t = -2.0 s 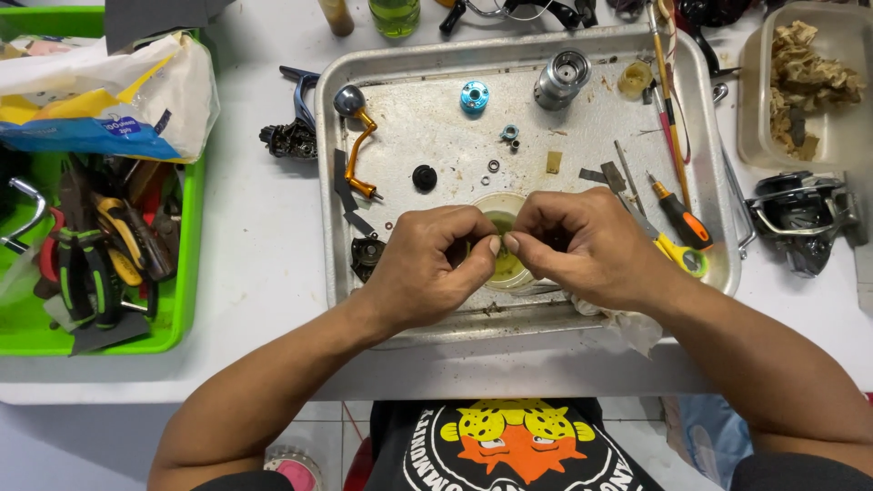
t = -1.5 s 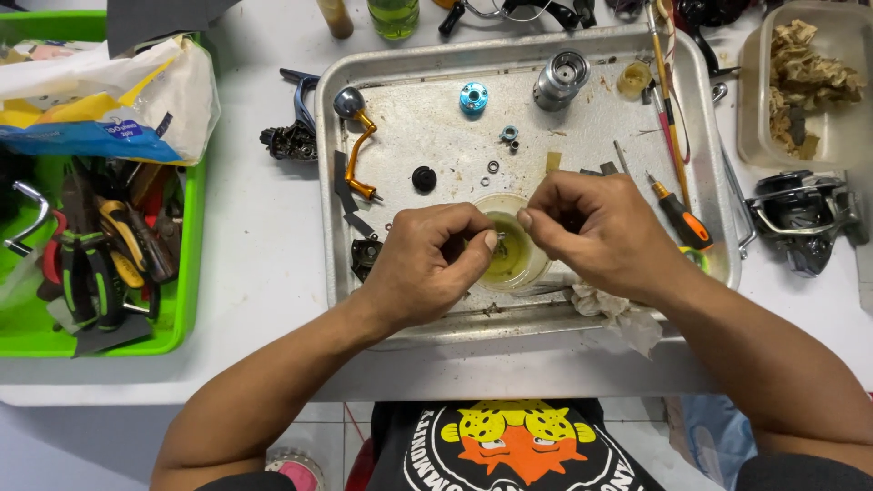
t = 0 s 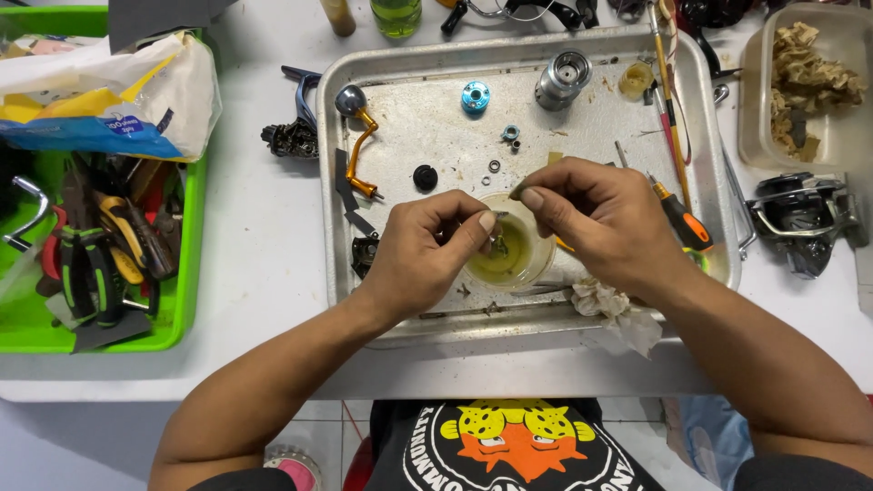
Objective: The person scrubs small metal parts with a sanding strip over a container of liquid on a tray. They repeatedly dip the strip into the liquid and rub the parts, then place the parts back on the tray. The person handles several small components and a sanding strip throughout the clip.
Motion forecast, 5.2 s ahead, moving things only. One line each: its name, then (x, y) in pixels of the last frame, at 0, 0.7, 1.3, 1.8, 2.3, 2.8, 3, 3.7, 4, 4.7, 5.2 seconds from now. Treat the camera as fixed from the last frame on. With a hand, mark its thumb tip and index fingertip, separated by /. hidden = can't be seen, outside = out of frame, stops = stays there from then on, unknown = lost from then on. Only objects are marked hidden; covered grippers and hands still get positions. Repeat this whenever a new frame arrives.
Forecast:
small dark sandpaper strip: (518, 191) (509, 201) (506, 204) (504, 207) (503, 205) (505, 200) (504, 203) (505, 201) (516, 189) (503, 207) (509, 205)
left hand: (491, 213)/(503, 226) (493, 220)/(500, 233) (495, 221)/(498, 235) (492, 220)/(497, 238) (496, 221)/(501, 240) (497, 226)/(503, 244) (495, 223)/(503, 241) (498, 227)/(504, 243) (498, 225)/(500, 248) (499, 225)/(503, 248) (500, 220)/(517, 236)
right hand: (527, 190)/(516, 194) (508, 216)/(509, 209) (508, 216)/(509, 211) (507, 218)/(506, 213) (505, 216)/(504, 211) (505, 211)/(504, 204) (504, 213)/(504, 205) (508, 211)/(508, 201) (517, 200)/(517, 190) (502, 215)/(503, 209) (508, 215)/(508, 205)

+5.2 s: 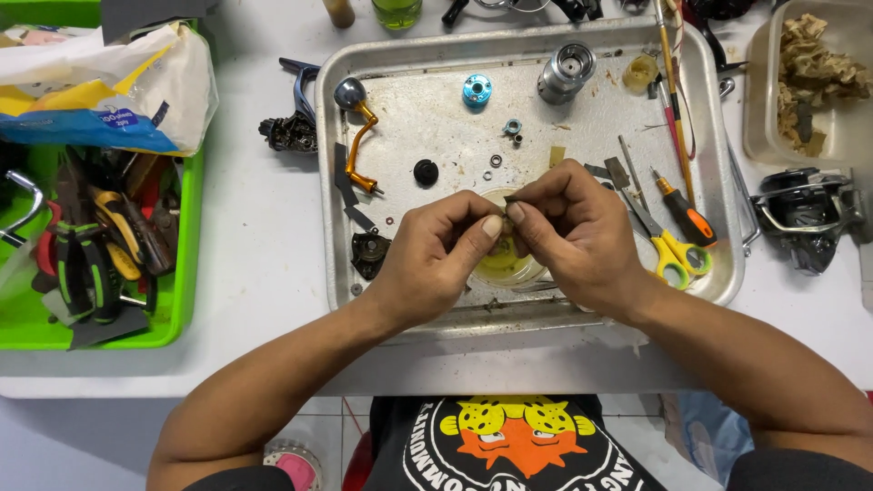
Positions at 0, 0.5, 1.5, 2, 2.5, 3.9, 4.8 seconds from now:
small dark sandpaper strip: (511, 200) (514, 204) (510, 211) (510, 196) (504, 203) (505, 207) (504, 220)
left hand: (503, 217)/(521, 233) (499, 218)/(510, 236) (500, 218)/(506, 237) (500, 224)/(502, 245) (504, 221)/(512, 241) (493, 213)/(503, 237) (495, 217)/(499, 242)
right hand: (511, 211)/(511, 201) (511, 210)/(514, 201) (510, 217)/(513, 211) (509, 207)/(508, 204) (507, 211)/(507, 203) (508, 222)/(514, 220) (507, 234)/(507, 238)

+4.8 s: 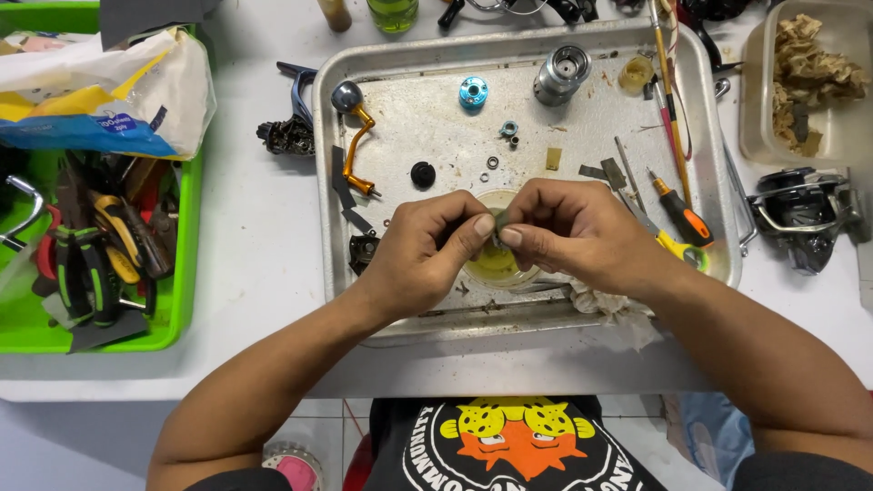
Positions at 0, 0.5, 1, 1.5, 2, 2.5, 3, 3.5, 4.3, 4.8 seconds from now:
small dark sandpaper strip: (501, 221) (507, 210) (496, 213) (500, 215) (499, 224) (521, 183) (509, 208) (497, 218) (521, 188) (503, 208)
small silver metal part: (494, 226) (499, 233) (495, 241) (499, 241) (498, 249) (500, 243) (494, 233) stops
left hand: (490, 218)/(495, 243) (500, 239)/(499, 238) (491, 246)/(490, 259) (496, 250)/(496, 260) (498, 256)/(492, 268) (494, 253)/(493, 269) (487, 245)/(489, 260) stops
right hand: (503, 235)/(503, 239) (507, 226)/(514, 234) (500, 230)/(507, 233) (503, 229)/(507, 233) (500, 244)/(508, 242) (516, 202)/(522, 209) (511, 221)/(517, 211) (495, 235)/(508, 227) (514, 206)/(521, 201) (501, 225)/(510, 221)

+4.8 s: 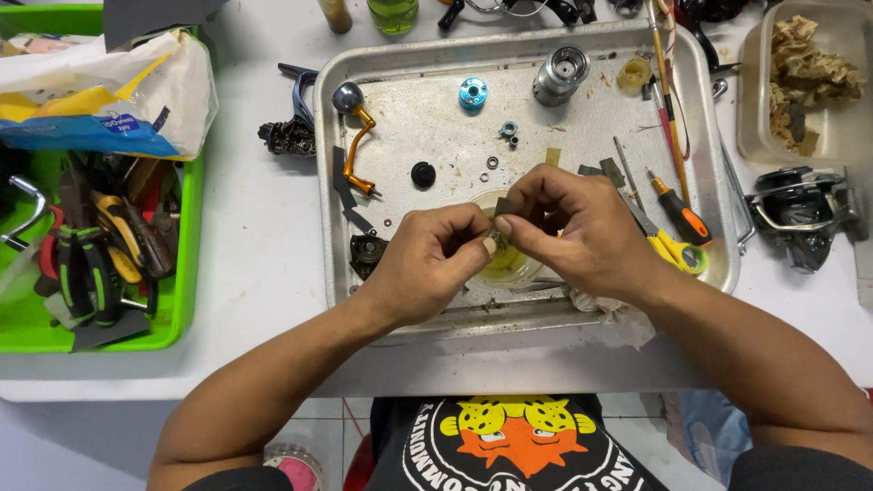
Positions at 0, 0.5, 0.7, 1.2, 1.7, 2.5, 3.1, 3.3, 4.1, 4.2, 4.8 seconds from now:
left hand: (489, 244)/(488, 259) (486, 244)/(488, 258) (487, 244)/(490, 260) (487, 244)/(489, 259) (487, 245)/(491, 259) (485, 242)/(487, 257) (489, 243)/(489, 255) (487, 244)/(487, 256) (496, 236)/(503, 248) (494, 236)/(503, 248) (490, 253)/(495, 264)
right hand: (501, 224)/(510, 220) (499, 231)/(510, 227) (500, 227)/(509, 223) (497, 231)/(508, 226) (502, 226)/(510, 220) (495, 235)/(507, 228) (497, 234)/(504, 229) (498, 235)/(505, 230) (505, 222)/(516, 212) (511, 213)/(524, 206) (509, 237)/(513, 231)

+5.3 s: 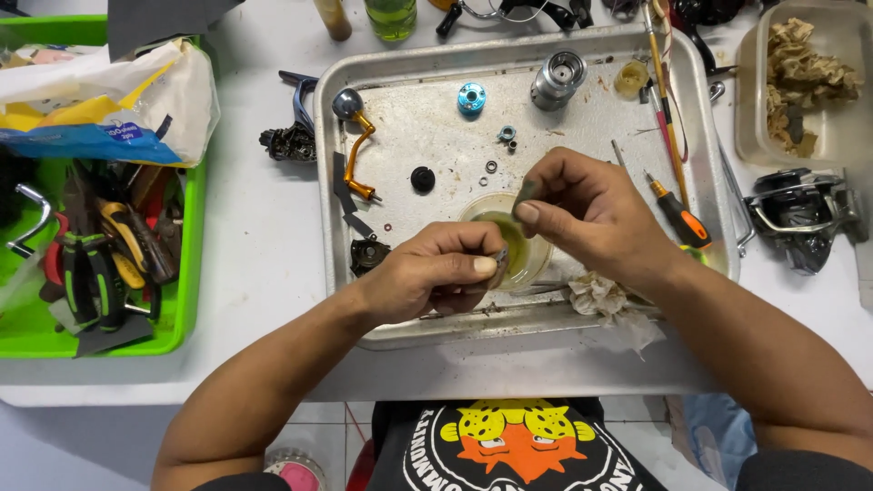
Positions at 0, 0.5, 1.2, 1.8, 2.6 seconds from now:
small dark sandpaper strip: (525, 194) (521, 224) (519, 223) (518, 230) (513, 238)
small silver metal part: (501, 258) (498, 252) (502, 230) (501, 239) (497, 247)
left hand: (491, 264)/(498, 279) (486, 249)/(489, 269) (500, 244)/(499, 227) (490, 234)/(501, 233) (489, 237)/(491, 244)
right hand: (519, 211)/(518, 206) (517, 245)/(521, 218) (524, 225)/(521, 218) (527, 235)/(519, 227) (516, 242)/(513, 232)

